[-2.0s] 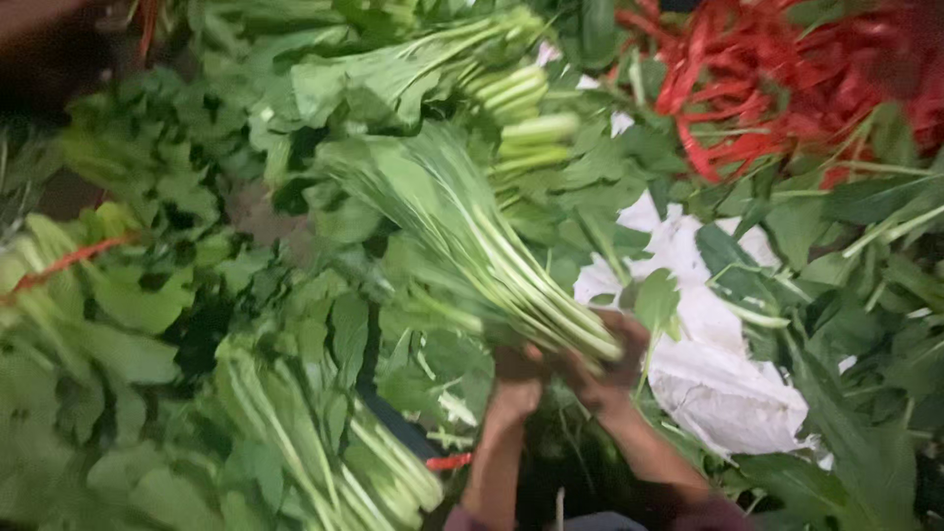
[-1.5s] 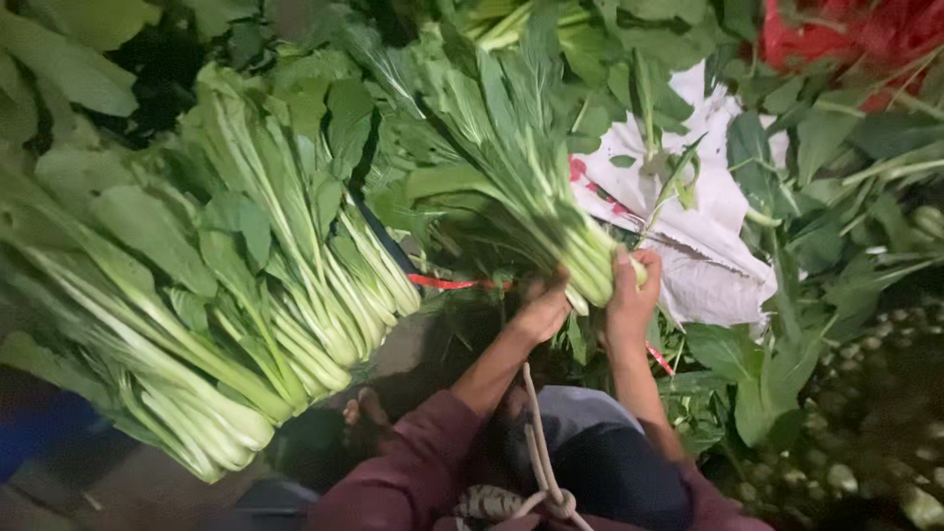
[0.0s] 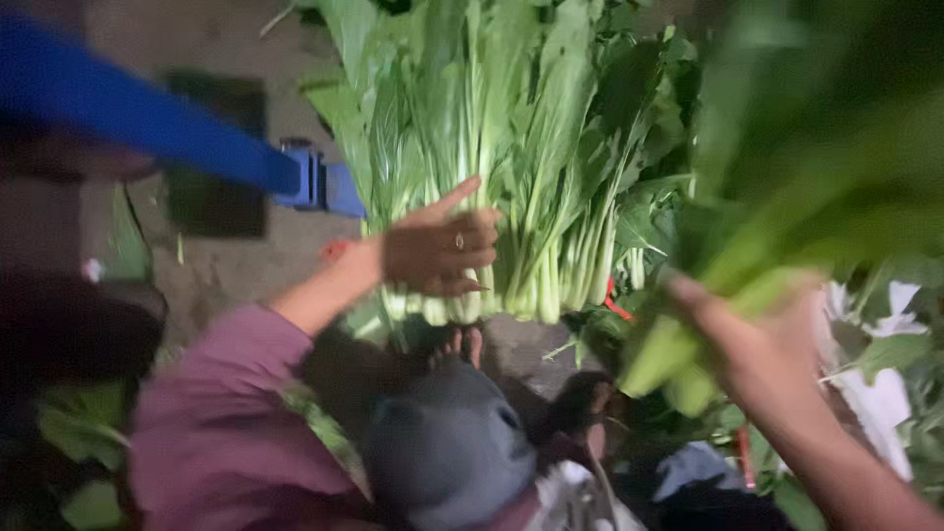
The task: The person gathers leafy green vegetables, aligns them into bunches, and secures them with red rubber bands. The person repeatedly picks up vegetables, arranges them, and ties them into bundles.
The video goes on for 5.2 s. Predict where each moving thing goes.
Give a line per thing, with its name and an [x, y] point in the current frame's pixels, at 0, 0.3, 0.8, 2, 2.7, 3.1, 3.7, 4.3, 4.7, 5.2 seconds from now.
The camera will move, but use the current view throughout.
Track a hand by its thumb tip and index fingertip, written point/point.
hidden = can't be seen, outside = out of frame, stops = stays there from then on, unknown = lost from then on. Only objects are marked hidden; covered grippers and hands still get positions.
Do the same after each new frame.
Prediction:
bunch of leafy greens with pale stalks: [797, 221] [535, 182] [512, 211] hidden hidden hidden hidden hidden hidden hidden
bunch of leafy greens with pale stalks: hidden hidden hidden hidden [851, 176] [875, 175] [774, 294] [662, 277] [670, 296] [620, 273]
left hand: [476, 285]/[486, 252] [465, 291]/[473, 265] [433, 309]/[424, 241] [625, 260]/[646, 202] [716, 287]/[717, 301] [719, 273]/[721, 283] [797, 390]/[814, 361] [681, 345]/[712, 328] [684, 369]/[711, 352] [629, 322]/[666, 335]
right hand: [681, 299]/[698, 281] [516, 262]/[576, 191] [520, 259]/[579, 206] [868, 303]/[872, 290] outside outside [853, 455]/[860, 443] [914, 246]/outside [738, 398]/[784, 366] outside

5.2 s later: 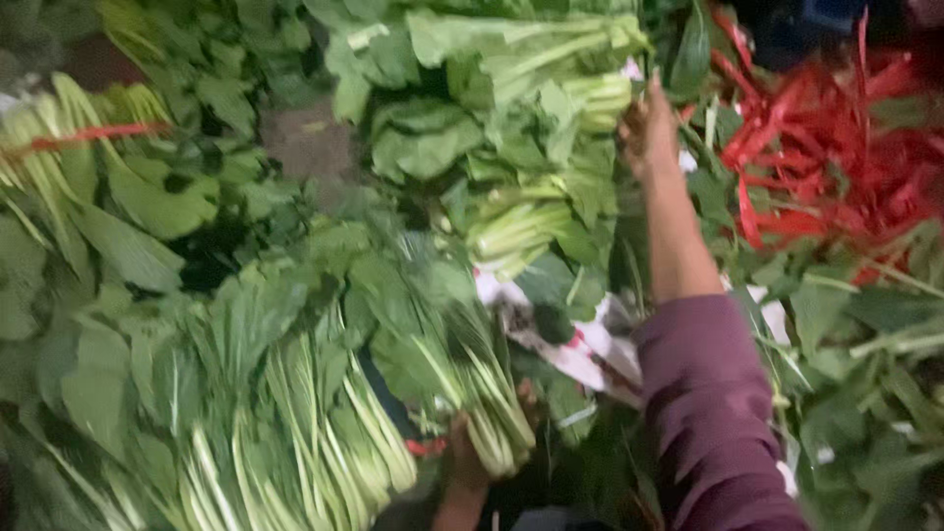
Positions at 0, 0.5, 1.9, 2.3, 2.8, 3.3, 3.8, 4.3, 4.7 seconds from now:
bunch of leafy greens with pale stalks: [450, 354] [468, 370] [472, 354] [476, 353] [519, 320] [552, 306] [528, 320] [553, 312] [576, 283]
left hand: [467, 404]/[514, 386] [465, 414]/[516, 394] [497, 409]/[522, 395] [503, 405]/[532, 385] [528, 426]/[545, 415] [503, 433]/[535, 404] [513, 404]/[531, 397] [527, 395]/[530, 366] [543, 353]/[541, 327]
right hand: [651, 63]/[626, 63] [644, 90]/[624, 99] [531, 201]/[539, 189] [563, 390]/[566, 363] [575, 431]/[564, 399] [577, 437]/[572, 400] [547, 419]/[541, 387] [552, 410]/[551, 381] [567, 380]/[558, 368]

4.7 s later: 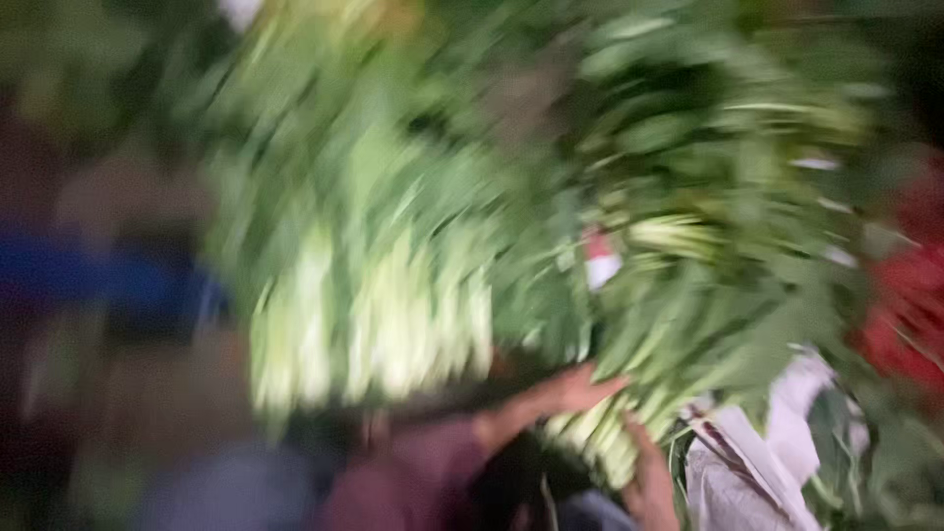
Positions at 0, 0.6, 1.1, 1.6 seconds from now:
bunch of leafy greens with pale stalks: [686, 347] [514, 226] [350, 215] [373, 203]
left hand: [626, 384]/[629, 364] [450, 255]/[466, 222] [344, 287]/[328, 266] [293, 284]/[271, 261]
right hand: [626, 421]/[619, 407] [518, 315]/[530, 255] [348, 304]/[392, 284] [474, 269]/[469, 233]

